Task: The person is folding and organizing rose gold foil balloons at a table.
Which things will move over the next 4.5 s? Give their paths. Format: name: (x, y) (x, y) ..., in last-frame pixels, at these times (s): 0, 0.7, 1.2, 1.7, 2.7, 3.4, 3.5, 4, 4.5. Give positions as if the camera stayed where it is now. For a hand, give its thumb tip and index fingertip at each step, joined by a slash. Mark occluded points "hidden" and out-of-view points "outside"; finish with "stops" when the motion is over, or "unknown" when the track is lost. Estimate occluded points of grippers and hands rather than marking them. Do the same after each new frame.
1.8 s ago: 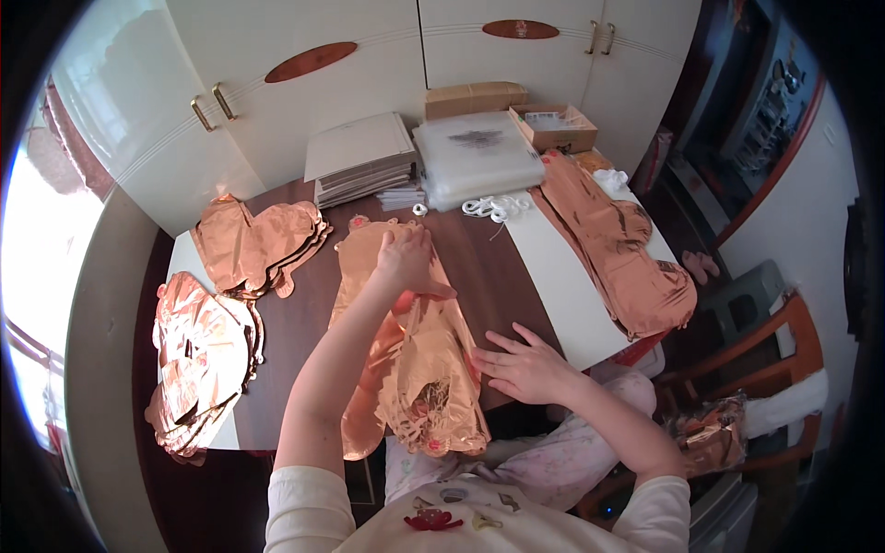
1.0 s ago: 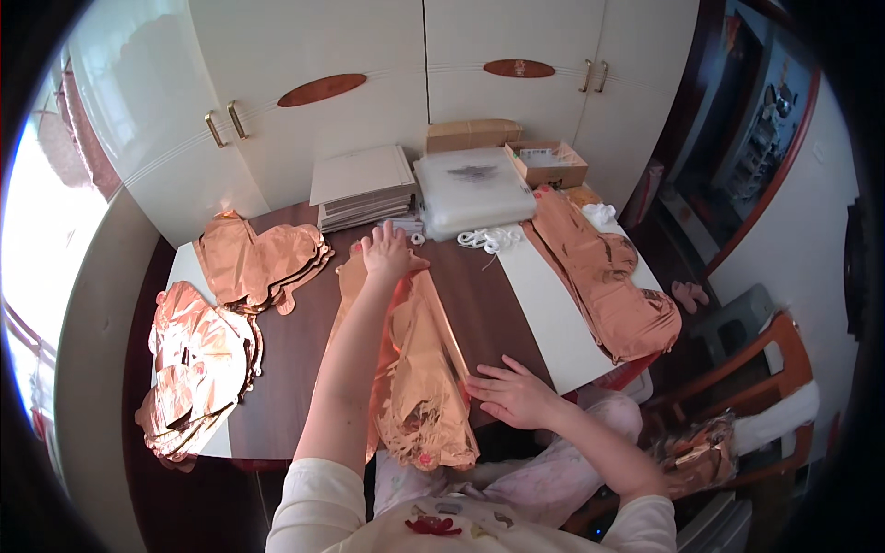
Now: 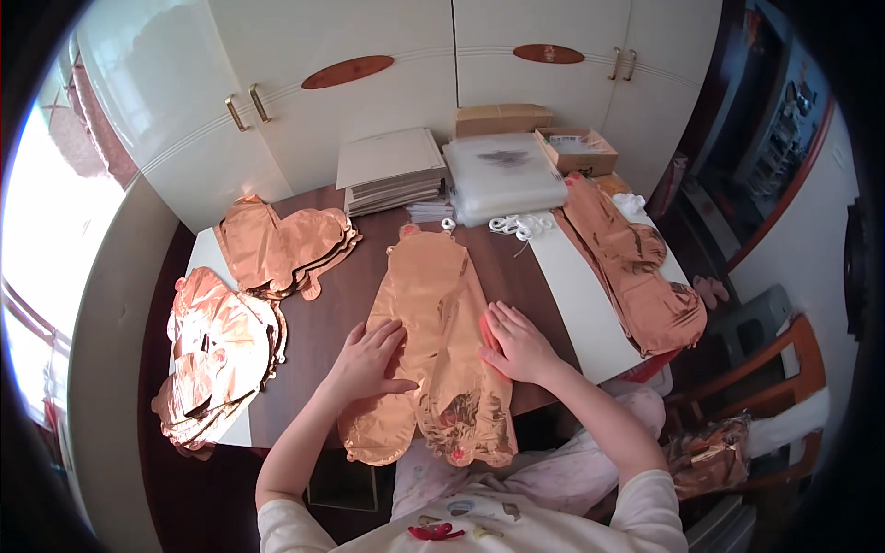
rose gold foil balloon: (431, 346) (428, 347) (415, 344) (412, 346) (420, 343) (426, 346) stops
left hand: (413, 387)/(400, 329) (418, 386)/(402, 329) (402, 383)/(387, 327) (403, 381)/(385, 327) (454, 420)/(447, 408) (400, 356)/(378, 320) (392, 345)/(365, 305) (421, 351)/(390, 303) (401, 372)/(373, 316)
right hand: (480, 350)/(491, 308) (460, 359)/(477, 310) (437, 333)/(448, 285) (419, 338)/(430, 277) (424, 327)/(433, 283) unknown

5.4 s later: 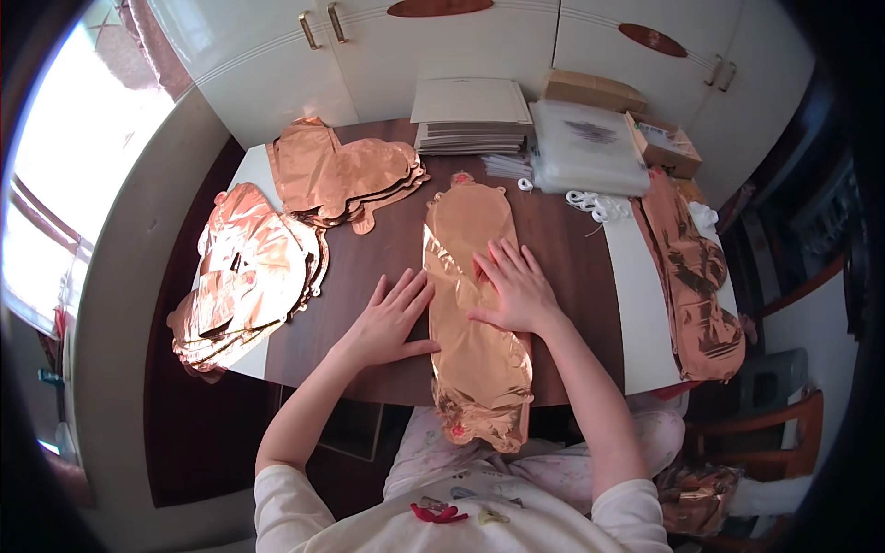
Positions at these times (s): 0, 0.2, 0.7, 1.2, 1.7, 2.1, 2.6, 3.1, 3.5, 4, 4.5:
right hand: (469, 315)/(481, 251) (472, 314)/(481, 252) (472, 315)/(479, 253) (470, 318)/(476, 257) (485, 329)/(500, 303) (493, 327)/(494, 320) (496, 333)/(496, 335) (494, 336)/(495, 338) (502, 351)/(503, 348) (484, 358)/(476, 344) (457, 369)/(433, 344)

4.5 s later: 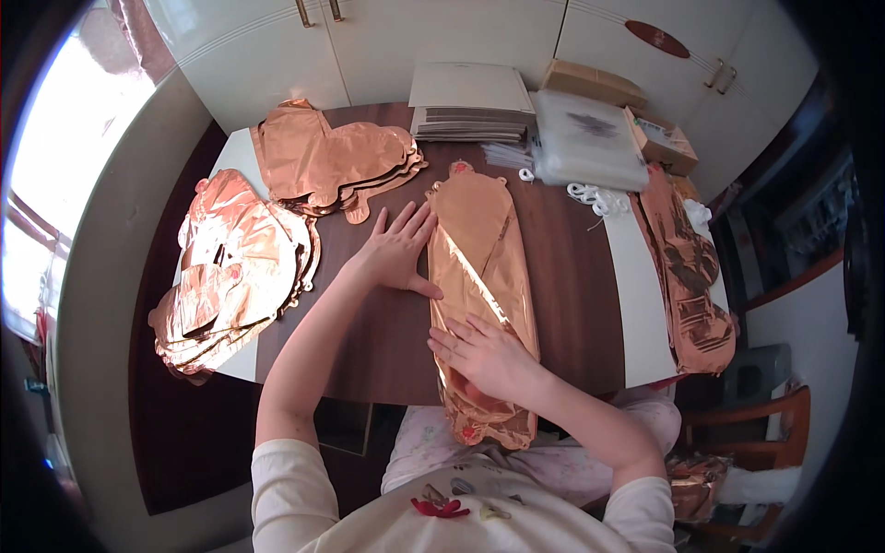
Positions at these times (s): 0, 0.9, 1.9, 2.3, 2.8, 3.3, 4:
left hand: (437, 301)/(430, 211) (460, 301)/(445, 245) (454, 269)/(433, 206) (455, 261)/(417, 210) (456, 257)/(421, 207) (457, 258)/(423, 209) (455, 248)/(426, 198)
right hand: (459, 365)/(434, 339) (452, 393)/(430, 370) (476, 351)/(457, 324) (510, 214)/(511, 194) (490, 203)/(491, 179) (482, 203)/(476, 184) (501, 218)/(499, 192)

